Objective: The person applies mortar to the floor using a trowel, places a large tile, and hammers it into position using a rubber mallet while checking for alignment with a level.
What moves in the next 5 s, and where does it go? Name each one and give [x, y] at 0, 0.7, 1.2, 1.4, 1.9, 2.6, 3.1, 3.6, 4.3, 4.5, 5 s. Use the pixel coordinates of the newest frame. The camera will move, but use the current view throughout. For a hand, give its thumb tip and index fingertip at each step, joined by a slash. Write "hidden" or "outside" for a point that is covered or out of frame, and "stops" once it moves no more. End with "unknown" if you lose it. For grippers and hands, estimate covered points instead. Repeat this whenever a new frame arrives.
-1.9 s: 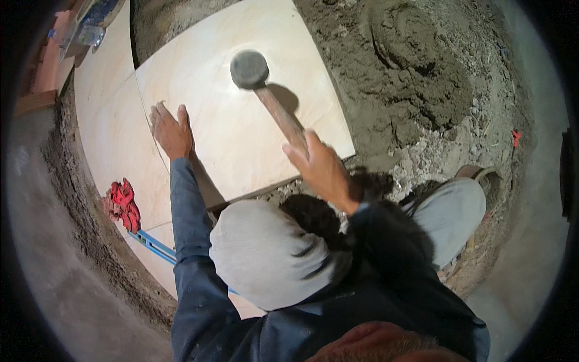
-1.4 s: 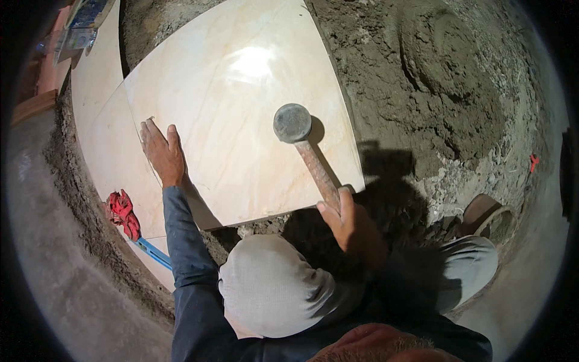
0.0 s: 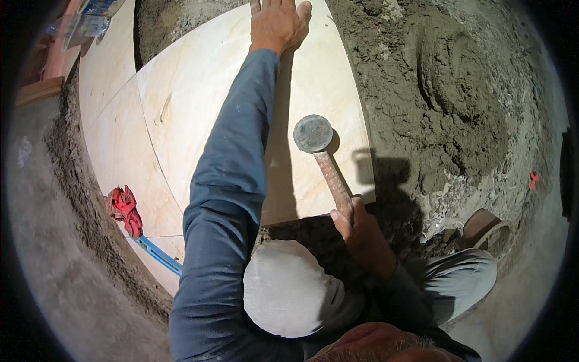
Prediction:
rubber mallet with wooden handle: [319, 151] [389, 97] [344, 81] [362, 75] [372, 164] [348, 170] [361, 155] [340, 175] [343, 146] [350, 135] [346, 130]
left hand: [306, 4]/outside [278, 40]/[273, 22] [278, 42]/[271, 23] [277, 42]/[271, 24] [281, 42]/[275, 22] [275, 49]/[272, 24] [278, 49]/[272, 24] [279, 52]/[273, 26] [275, 49]/[269, 29] [278, 45]/[268, 27] [194, 120]/[167, 122]
right hand: [334, 216]/[350, 211] [371, 176]/[376, 171] [364, 146]/[378, 141] [368, 148]/[381, 139] [379, 233]/[379, 217] [366, 228]/[370, 223] [373, 210]/[382, 200] [359, 214]/[373, 200] [357, 205]/[364, 194] [361, 190]/[369, 187] [352, 175]/[360, 178]

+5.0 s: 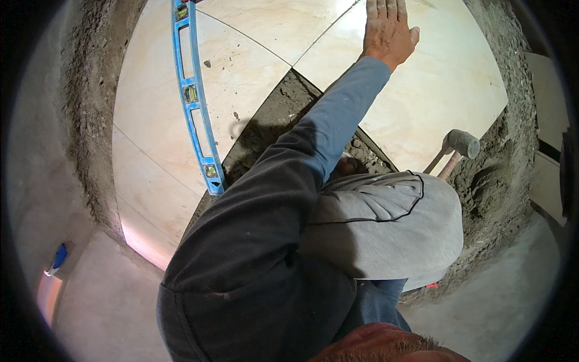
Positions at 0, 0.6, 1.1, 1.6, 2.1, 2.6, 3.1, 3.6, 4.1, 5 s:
rubber mallet with wooden handle: [458, 154] [449, 99] [385, 83] [389, 53] [365, 85] [424, 99] [486, 44] [501, 40] [506, 89] [489, 135]
left hand: [417, 30]/outside [404, 22]/outside [355, 28]/[362, 3] [348, 25]/[355, 0] [350, 26]/[362, 5] [400, 31]/[403, 9] [423, 33]/[423, 8] [421, 30]/[421, 5] [417, 32]/[419, 7] [397, 11]/outside
right hand: [435, 172]/[428, 175] [428, 141]/[421, 146] [383, 135]/[389, 139] [381, 123]/[390, 125] [369, 139]/[378, 140] [408, 152]/[403, 152] [462, 77]/[453, 82] [472, 81]/[464, 88] [463, 121]/[460, 127] [461, 190]/[461, 182]

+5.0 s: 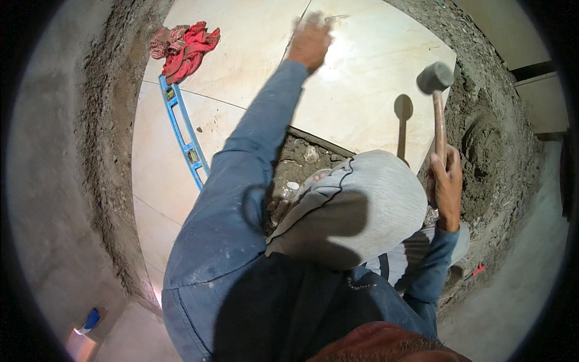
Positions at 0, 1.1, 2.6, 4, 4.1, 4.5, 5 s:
rubber mallet with wooden handle: [437, 91] [406, 69] [408, 74] [409, 71] [411, 73] [400, 72] [341, 30]
red rag with striped patch: [184, 49] [313, 0] [176, 191] stops
left hand: [325, 35]/[324, 19] outside [283, 90]/[253, 80] [374, 61]/[371, 40] [351, 65]/[343, 44] [296, 56]/[274, 42] [291, 56]/[270, 43]
right hand: [435, 151]/[436, 146] [451, 94]/[448, 80] [448, 94]/[446, 85] [450, 95]/[450, 82] [452, 101]/[452, 89] [424, 118]/[432, 124] [365, 91]/[370, 99]

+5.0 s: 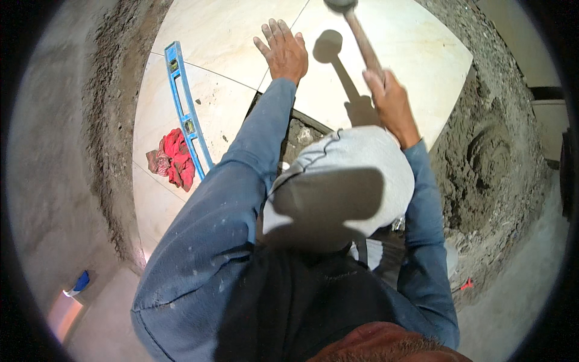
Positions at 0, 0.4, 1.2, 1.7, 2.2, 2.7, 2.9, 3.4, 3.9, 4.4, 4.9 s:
rubber mallet with wooden handle: [348, 13] [354, 31] [387, 52] [409, 105] [398, 70] [426, 83] [399, 66] [474, 103] [472, 31] [462, 48] [448, 22]
left hand: [299, 36]/[279, 21] [302, 35]/[282, 20] [301, 39]/[282, 24] [304, 36]/[284, 21] [303, 36]/[283, 23] [304, 33]/[285, 20] [306, 35]/[287, 19] [378, 58]/[370, 35] [377, 56]/[369, 35] [374, 57]/[368, 37] [370, 53]/[365, 34]
right hand: [367, 77]/[373, 86] [366, 88]/[371, 97] [377, 118]/[377, 128] [383, 137]/[381, 145] [379, 125]/[375, 137] [389, 125]/[382, 141] [390, 125]/[383, 141] [423, 130]/[422, 133] [436, 71]/[433, 80] [441, 85]/[439, 93] [414, 89]/[422, 100]

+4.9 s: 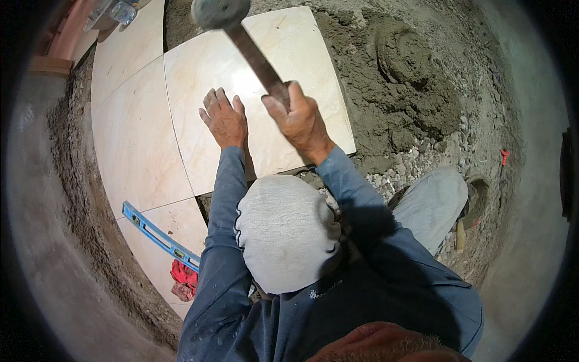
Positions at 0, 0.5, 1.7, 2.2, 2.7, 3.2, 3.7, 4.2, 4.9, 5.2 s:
rubber mallet with wooden handle: [233, 27] [258, 32] [271, 110] [267, 112] [272, 107] [265, 106] [271, 108] [276, 106] stops
red rag with striped patch: [185, 279] [185, 279] [193, 278] [141, 223] [155, 164] [141, 137] [183, 221] [197, 243] stops
blue spirit level: [177, 252] [177, 252] [177, 252] [177, 252] [177, 252] [177, 252] [177, 252] [180, 248] [168, 257] [169, 260]
left hand: [237, 99]/[221, 90] [237, 100]/[221, 91] [184, 278]/[179, 279] [151, 219]/[128, 222] [187, 119]/[172, 108] [175, 76]/[174, 74] [216, 236]/[202, 225] [184, 255]/[182, 261] [159, 254]/[160, 254] [148, 254]/[157, 245]
right hand: [264, 101]/[283, 98] [282, 104]/[297, 101] [320, 99]/[306, 87] [312, 104]/[300, 93] [327, 105]/[313, 88] [319, 102]/[309, 87] [319, 100]/[310, 85] [324, 97]/[315, 81] [323, 91]/[313, 73] [322, 90]/[310, 72]

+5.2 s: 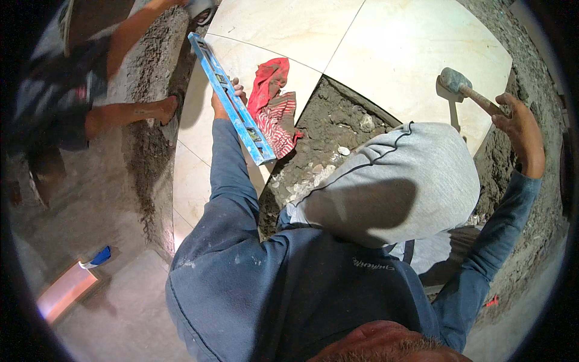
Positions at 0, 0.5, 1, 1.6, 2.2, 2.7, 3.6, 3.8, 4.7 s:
rubber mallet with wooden handle: [464, 89] [469, 90] [472, 90] [465, 85] [469, 89] [473, 97] [510, 90] [512, 96] [517, 80]
blue spirit level: [232, 101] [286, 21] outside [435, 9] [451, 12] stops
left hand: [214, 81]/[230, 81] [295, 15]/[296, 6] outside outside [409, 44]/[398, 22] [411, 46]/[404, 27] [456, 84]/[463, 64] [452, 90]/[465, 65] [448, 88]/[462, 62]
right hand: [499, 120]/[502, 101] [495, 121]/[500, 103] [493, 122]/[498, 120] [498, 132]/[503, 113] [503, 129]/[508, 121] [493, 145]/[495, 151] [493, 143]/[499, 147] [492, 146]/[499, 149] [493, 140]/[497, 143]

